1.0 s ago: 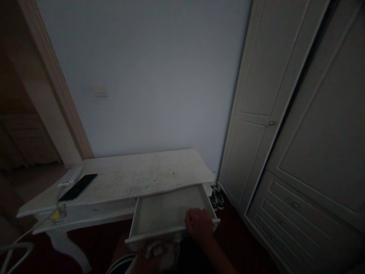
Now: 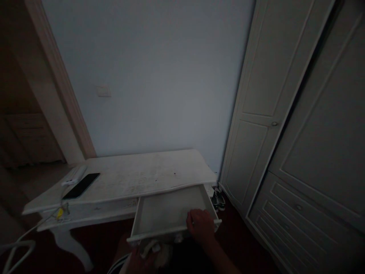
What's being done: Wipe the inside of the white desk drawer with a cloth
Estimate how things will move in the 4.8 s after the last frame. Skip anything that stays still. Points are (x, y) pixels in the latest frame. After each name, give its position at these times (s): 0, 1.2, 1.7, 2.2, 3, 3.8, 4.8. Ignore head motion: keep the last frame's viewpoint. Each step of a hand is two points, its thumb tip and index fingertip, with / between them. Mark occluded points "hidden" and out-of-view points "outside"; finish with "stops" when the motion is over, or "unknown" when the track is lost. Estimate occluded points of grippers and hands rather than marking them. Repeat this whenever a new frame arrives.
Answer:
cream patterned cloth: (157, 253) hidden hidden (197, 232) (204, 217) (206, 230) (195, 209)
left hand: (148, 259)/(159, 248) (154, 213)/(157, 216) (156, 220)/(155, 227) stops

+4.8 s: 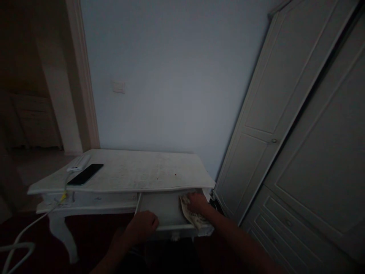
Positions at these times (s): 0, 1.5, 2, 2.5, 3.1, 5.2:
cream patterned cloth: (192, 212) (181, 209) (161, 215) (180, 216) (172, 205) (177, 205)
left hand: (156, 219)/(153, 225) (155, 219)/(153, 225) (157, 218)/(154, 225) (155, 220)/(153, 225) (155, 219)/(153, 225) (162, 227)/(154, 232)
right hand: (190, 206)/(188, 198) (179, 206)/(175, 194) (157, 222)/(153, 211) (182, 220)/(174, 210) (168, 201)/(166, 191) (173, 195)/(169, 184)

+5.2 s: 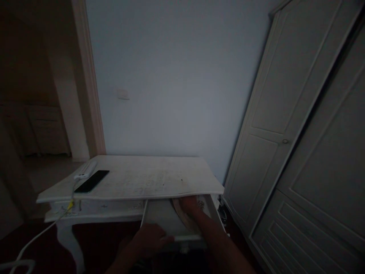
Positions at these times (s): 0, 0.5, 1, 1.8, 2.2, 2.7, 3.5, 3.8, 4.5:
cream patterned cloth: (184, 213) (190, 227) (169, 216) (173, 214) (168, 224) (151, 222) (154, 223) (160, 217) (167, 222)
white desk drawer: (182, 221) (182, 233) stops
left hand: (170, 238)/(161, 242) outside/(159, 270) outside/(165, 267) outside/(164, 264) outside/(167, 262) outside/(163, 268) outside/(163, 266) stops
right hand: (180, 202)/(175, 190) (188, 217)/(184, 203) (148, 224)/(149, 206) (170, 208)/(169, 196) (152, 239)/(149, 227) (150, 200)/(149, 196) (156, 201)/(155, 194) (169, 199)/(169, 191) (167, 208)/(171, 201)

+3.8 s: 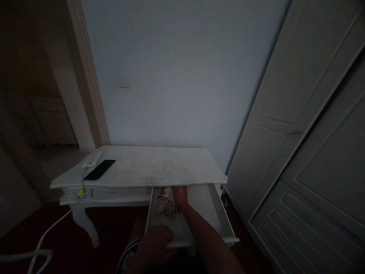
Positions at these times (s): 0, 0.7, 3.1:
cream patterned cloth: (165, 203) (172, 207) (162, 212)
right hand: (174, 187)/(173, 180) (171, 195)/(175, 189) (154, 220)/(155, 199)

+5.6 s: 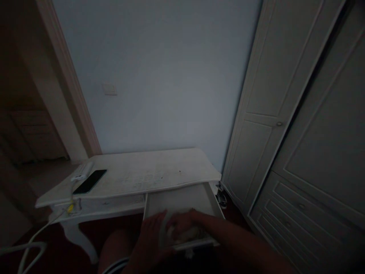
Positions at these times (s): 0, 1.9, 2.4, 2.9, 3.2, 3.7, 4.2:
cream patterned cloth: (185, 231) (175, 225) (185, 211) (164, 219) (183, 224) (181, 218) (172, 218)
left hand: (171, 248)/(166, 214) (170, 237)/(167, 247) (170, 235)/(166, 246) stops
right hand: (171, 241)/(165, 235) (168, 232)/(159, 216) (181, 197)/(181, 186) (153, 228)/(149, 214) (179, 228)/(169, 214) (172, 210)/(172, 193) (164, 222)/(162, 206)

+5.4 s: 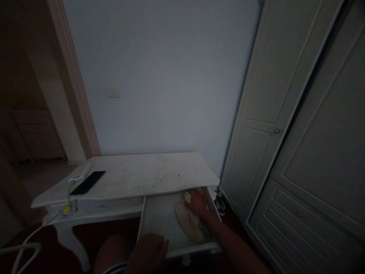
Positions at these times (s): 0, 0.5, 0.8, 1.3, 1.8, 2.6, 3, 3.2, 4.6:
cream patterned cloth: hidden (170, 221) (174, 219) (185, 226) (167, 216) (179, 222) (165, 218) (173, 219) hidden

